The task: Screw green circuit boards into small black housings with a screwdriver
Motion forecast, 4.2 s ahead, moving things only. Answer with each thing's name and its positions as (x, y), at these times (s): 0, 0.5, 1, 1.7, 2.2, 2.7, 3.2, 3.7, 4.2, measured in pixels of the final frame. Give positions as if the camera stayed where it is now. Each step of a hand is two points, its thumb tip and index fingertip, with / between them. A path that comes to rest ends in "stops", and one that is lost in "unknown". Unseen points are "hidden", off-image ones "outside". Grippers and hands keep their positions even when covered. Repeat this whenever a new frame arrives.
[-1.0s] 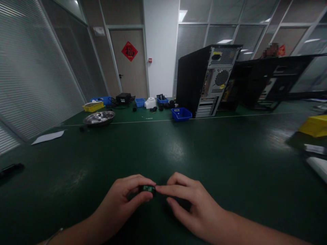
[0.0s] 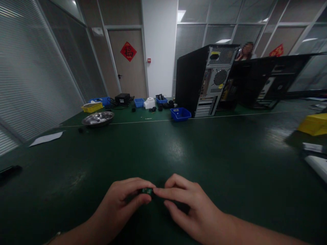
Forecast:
left hand: (150, 195)/(157, 191) (151, 196)/(157, 192) (152, 198)/(152, 181) (151, 203)/(151, 187) (150, 191)/(151, 187) (151, 189)/(153, 183) (151, 192)/(152, 186) stops

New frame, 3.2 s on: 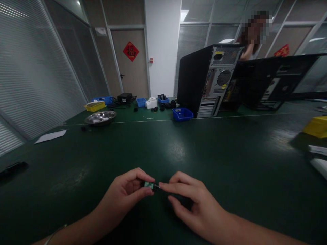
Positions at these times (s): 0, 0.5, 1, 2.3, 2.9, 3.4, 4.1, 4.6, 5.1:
green-handled screwdriver: (176, 197) (176, 197) (176, 197) (176, 198) (181, 182) (182, 178) (174, 191) (176, 187) (177, 193)
small black housing: (150, 186) (150, 188) (150, 188) (153, 188) (154, 203) (155, 217) (157, 198) stops
small green circuit board: (149, 185) (150, 187) (150, 187) (152, 184) (154, 198) (162, 197) (166, 199) (164, 196) (163, 198)
left hand: (154, 191)/(155, 184) (154, 193)/(156, 186) (154, 192)/(155, 186) (156, 188)/(155, 183) (155, 201)/(157, 200) (157, 204)/(153, 198) (159, 215)/(160, 196) (165, 217)/(163, 191) (165, 213)/(164, 193)
right hand: (171, 200)/(156, 187) (172, 201)/(155, 189) (171, 200)/(155, 188) (170, 199)/(154, 187) (174, 183)/(163, 175) (174, 184)/(166, 170) (169, 209)/(165, 195) (162, 207)/(163, 192) (164, 205)/(163, 195)

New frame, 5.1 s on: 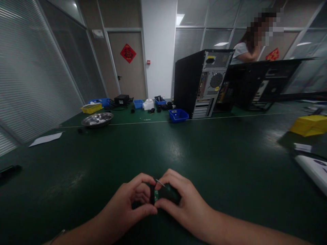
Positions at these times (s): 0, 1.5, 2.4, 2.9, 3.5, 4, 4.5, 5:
green-handled screwdriver: (170, 191) (168, 193) (165, 192) (165, 193) (165, 193) (165, 194) (166, 194) (165, 197)
small black housing: hidden (124, 157) (141, 187) (142, 188) (142, 187) (142, 188) (141, 181) (144, 183)
small green circuit board: hidden hidden (142, 187) (143, 188) (143, 186) (143, 187) (141, 180) (145, 185)
left hand: (157, 209)/(157, 191) (123, 155)/(130, 155) (146, 191)/(152, 185) (147, 193)/(151, 185) (147, 192)/(151, 186) (147, 195)/(151, 187) (144, 186)/(150, 179) (146, 183)/(146, 176)
right hand: (157, 203)/(156, 193) (161, 202)/(153, 191) (162, 198)/(149, 186) (162, 199)/(149, 187) (162, 200)/(149, 188) (161, 200)/(149, 188) (162, 199)/(150, 186) (163, 206)/(147, 187)

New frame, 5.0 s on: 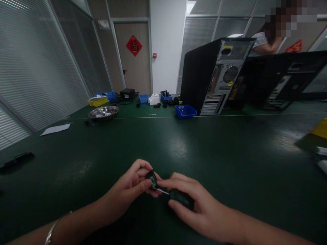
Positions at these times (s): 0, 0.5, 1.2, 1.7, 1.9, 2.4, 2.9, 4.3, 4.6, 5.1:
green-handled screwdriver: (175, 196) (175, 195) (175, 191) (176, 192) (176, 192) (175, 194) (179, 186) (180, 204) (178, 203) (178, 190)
small black housing: (152, 180) (152, 185) (151, 183) (152, 183) (153, 184) (152, 184) (156, 215) (157, 197) (157, 196) (159, 192)
small green circuit board: (153, 181) (152, 184) (151, 183) (150, 181) (150, 182) (151, 182) hidden (173, 209) (171, 210) (166, 192)
left hand: (155, 179)/(154, 172) (158, 193)/(167, 181) (153, 188)/(160, 179) (153, 188)/(158, 180) (154, 189)/(158, 181) (155, 189)/(160, 182) (160, 225)/(165, 220) (157, 217)/(162, 196) (157, 212)/(163, 191) (163, 211)/(165, 187)
right hand: (173, 205)/(156, 184) (173, 203)/(159, 188) (172, 198)/(161, 188) (172, 198)/(161, 188) (171, 197)/(161, 186) (171, 199)/(160, 191) (174, 190)/(164, 180) (186, 214)/(168, 214) (176, 220)/(169, 209) (167, 200)/(164, 190)

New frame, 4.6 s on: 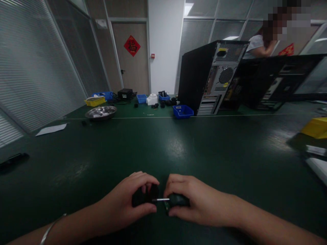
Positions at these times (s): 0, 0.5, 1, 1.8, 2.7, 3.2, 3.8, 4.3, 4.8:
green-handled screwdriver: (174, 199) (174, 187) (172, 190) (177, 181) (176, 182) (172, 189) stops
small black housing: (154, 193) (156, 190) (155, 191) (125, 147) hidden hidden hidden hidden hidden
small green circuit board: (167, 206) (162, 189) (160, 191) hidden hidden hidden hidden hidden hidden
small black housing: hidden hidden hidden hidden (84, 138) (148, 184) stops
left hand: (154, 208)/(160, 189) (159, 207)/(162, 184) (161, 208)/(161, 189) (126, 146)/(129, 145) (105, 133)/(107, 131) (155, 187)/(164, 183) (152, 189)/(156, 182) (153, 191)/(160, 183) (154, 190)/(160, 184)
right hand: (172, 216)/(165, 205) (163, 196)/(161, 187) (162, 199)/(157, 191) (168, 186)/(161, 174) (167, 188)/(161, 180) (169, 196)/(157, 183) (170, 197)/(157, 185) (170, 198)/(156, 187) (169, 198)/(156, 188)

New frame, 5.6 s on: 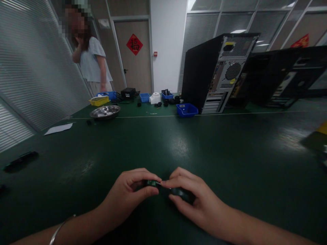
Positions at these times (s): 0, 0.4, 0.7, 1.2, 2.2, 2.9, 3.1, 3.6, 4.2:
green-handled screwdriver: (176, 192) (176, 192) (176, 193) (176, 191) (178, 188) (178, 187) (178, 187) (179, 187) (182, 166)
small black housing: (152, 184) (152, 183) (153, 185) (153, 185) (155, 177) (156, 179) (157, 179) (159, 181) (158, 188)
small green circuit board: (152, 183) (152, 183) (153, 184) (152, 183) (155, 180) (156, 179) (156, 179) (151, 148) (151, 148)
left hand: (159, 190)/(164, 185) (159, 190)/(163, 184) (160, 191)/(164, 184) (160, 191)/(167, 186) (154, 177)/(162, 170) (155, 177)/(164, 177) (157, 176)/(163, 177) (158, 178)/(164, 180) (158, 185)/(166, 188)
right hand: (173, 199)/(160, 188) (173, 198)/(161, 189) (174, 199)/(161, 190) (173, 200)/(160, 188) (174, 196)/(162, 184) (175, 193)/(162, 180) (175, 193)/(163, 181) (176, 192)/(164, 181) (175, 168)/(173, 167)

